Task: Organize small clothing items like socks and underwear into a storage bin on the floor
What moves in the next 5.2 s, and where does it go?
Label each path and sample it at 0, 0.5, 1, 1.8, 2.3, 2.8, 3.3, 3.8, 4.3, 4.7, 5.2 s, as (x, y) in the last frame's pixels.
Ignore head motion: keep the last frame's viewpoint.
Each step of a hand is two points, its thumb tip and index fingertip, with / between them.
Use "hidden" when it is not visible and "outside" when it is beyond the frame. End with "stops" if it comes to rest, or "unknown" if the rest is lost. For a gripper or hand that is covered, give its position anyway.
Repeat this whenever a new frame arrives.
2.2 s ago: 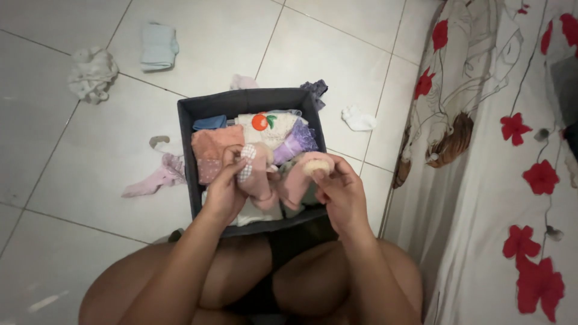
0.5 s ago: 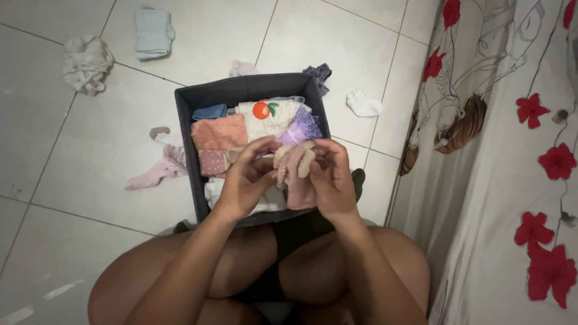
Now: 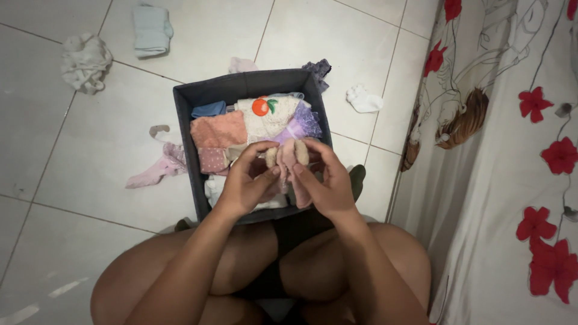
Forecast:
pink baby sock with cream heart: (278, 167) (268, 162) (276, 167) (259, 165) (256, 156) (263, 165) (260, 153) (261, 162) (265, 161) (265, 161) (274, 163)
pink baby sock with cream heart: (298, 170) (304, 169) (293, 176) (312, 167) (315, 167) (311, 171) (311, 157) (310, 167) (313, 158) (311, 159) (292, 168)
left hand: (279, 170)/(277, 144) (265, 159)/(260, 134) (277, 171)/(272, 145) (263, 155)/(254, 133) (257, 154)/(241, 131) (269, 163)/(255, 139) (261, 155)/(250, 134) (264, 161)/(257, 144) (263, 162)/(259, 144) (257, 159)/(246, 142) (273, 169)/(263, 141)
right hand: (295, 167)/(306, 138) (306, 161)/(313, 138) (287, 174)/(296, 151) (317, 153)/(328, 131) (319, 152)/(338, 137) (307, 160)/(327, 141) (312, 157)/(335, 127) (308, 163)/(319, 145) (316, 159)/(324, 140) (319, 159)/(330, 146) (292, 167)/(307, 154)

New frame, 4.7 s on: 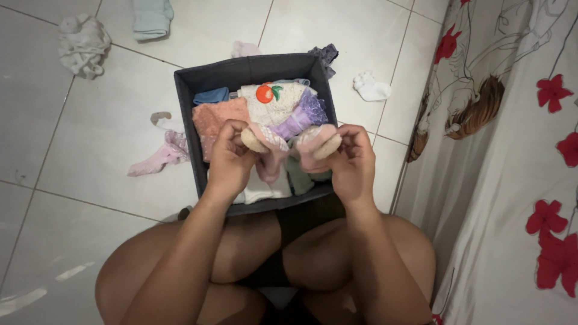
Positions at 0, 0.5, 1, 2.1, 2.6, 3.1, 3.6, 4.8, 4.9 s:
pink baby sock with cream heart: (269, 150) (278, 152) (285, 145) (294, 139) (243, 109) (231, 110) (218, 90) stops
pink baby sock with cream heart: (316, 148) (297, 158) (303, 155) (312, 165) (323, 142) (323, 137) (313, 140) (288, 129) (284, 129)
left hand: (261, 148)/(250, 131) (277, 158)/(268, 130) (289, 170)/(283, 150) (285, 172)/(290, 146) (231, 125)/(238, 118) (223, 118)/(227, 117) (219, 112)/(218, 101) (255, 147)/(254, 109) (251, 145)/(253, 111)
right hand: (325, 149)/(336, 135) (297, 157)/(313, 143) (304, 153)/(316, 138) (320, 149)/(329, 129) (345, 134)/(360, 117) (345, 135)/(359, 116) (334, 137)/(347, 117) (307, 142)/(320, 122) (306, 142)/(317, 123)

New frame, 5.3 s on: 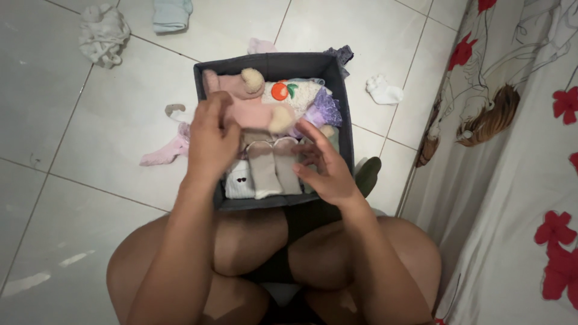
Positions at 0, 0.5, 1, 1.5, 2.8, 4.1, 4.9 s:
pink baby sock with cream heart: (257, 116) (248, 115) (314, 212) stops
dark gray fabric storage bin: (274, 130) (274, 130) (274, 130) (274, 133) outside (336, 190) (330, 178)
left hand: (232, 122)/(231, 99) (242, 129)/(238, 104) (263, 141)/(259, 121) (223, 139)/(198, 128) outside (289, 234)/(278, 226) outside
right hand: (293, 167)/(306, 120) (292, 167)/(294, 134) (291, 166)/(291, 140) (340, 145)/(362, 123) outside (402, 165)/(388, 146) (403, 168)/(380, 142)

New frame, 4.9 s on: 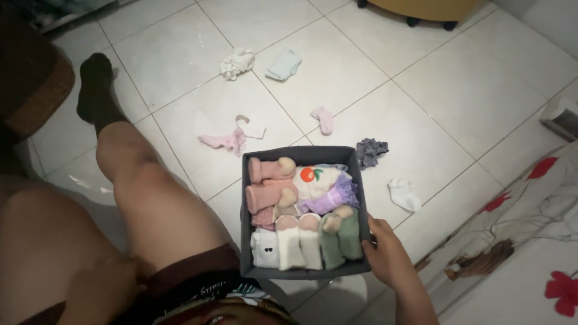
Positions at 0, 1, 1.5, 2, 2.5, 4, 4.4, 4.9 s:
dark gray fabric storage bin: (304, 212) (298, 213) (297, 212) (306, 220) (317, 240) (321, 238) stops
pair of white baby socks: (404, 195) (404, 195) (401, 192) (399, 190) (393, 185) (376, 184) (340, 223) (328, 222)
left hand: (151, 302)/(154, 287) (220, 206)/(217, 195) (245, 193)/(243, 174) (243, 204)/(241, 201) (254, 213)/(254, 212) (302, 223)/(308, 204) (329, 240)/(328, 211) (307, 224)/(309, 217)
right hand: (366, 240)/(360, 209) (359, 241)/(353, 211) (390, 180)/(386, 169) (395, 199)/(395, 190) (387, 191)/(392, 186) (382, 196)/(381, 166) (344, 227)/(341, 211) (351, 218)/(349, 209)

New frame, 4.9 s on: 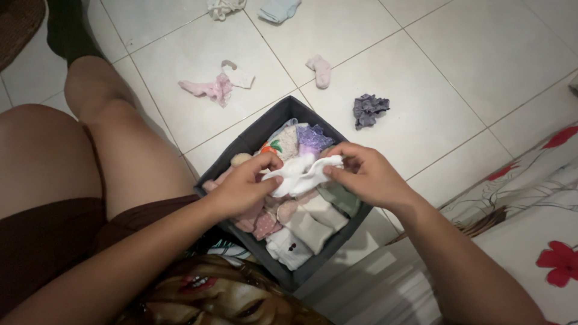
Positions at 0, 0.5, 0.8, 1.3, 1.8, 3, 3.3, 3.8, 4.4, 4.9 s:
pair of white baby socks: (301, 176) (303, 174) (311, 176) (313, 182) (305, 189) (306, 177) (316, 180) (312, 186) (310, 186) (310, 179)
left hand: (279, 178)/(282, 171) (273, 160)/(267, 155) (289, 195)/(296, 190) (296, 212)/(307, 202) (293, 192)/(295, 172) (284, 177)/(280, 172) (307, 207)/(314, 199) (298, 203)/(299, 176) (292, 191)/(293, 176) (298, 197)/(305, 180)
right hand: (326, 172)/(325, 163) (322, 180)/(310, 163) (325, 170)/(311, 167) (318, 181)/(315, 173) (322, 192)/(309, 172) (322, 180)/(309, 170) (321, 184)/(313, 171) (321, 194)/(311, 166) (324, 181)/(318, 170) (327, 178)/(321, 161)

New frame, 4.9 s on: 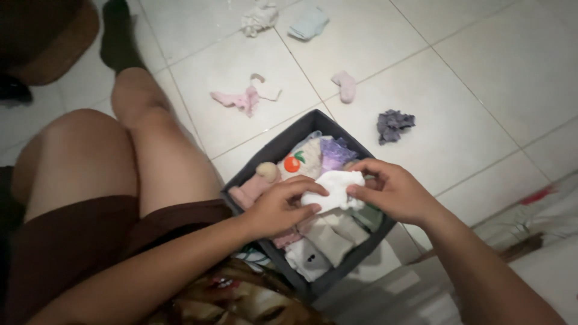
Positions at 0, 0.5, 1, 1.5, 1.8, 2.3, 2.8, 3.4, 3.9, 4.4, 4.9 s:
pair of white baby socks: (333, 190) (325, 185) (316, 174) (319, 181) (321, 187) stops
left hand: (320, 208)/(327, 192) (311, 196)/(318, 182) (302, 187)/(307, 166) (306, 199)/(312, 171) (303, 197)/(312, 180) (306, 202)/(312, 178) (306, 202)/(311, 178) (306, 204)/(310, 178) (304, 204)/(309, 181) (300, 198)/(308, 189) (295, 200)/(306, 195)
right hand: (350, 191)/(344, 174) (353, 187)/(346, 159) (353, 199)/(334, 166) (353, 202)/(336, 172) (351, 203)/(336, 176) (350, 204)/(337, 177) (350, 205)/(336, 177) (349, 207)/(336, 178) (351, 206)/(337, 177) (358, 192)/(348, 166) (360, 190)/(353, 165)

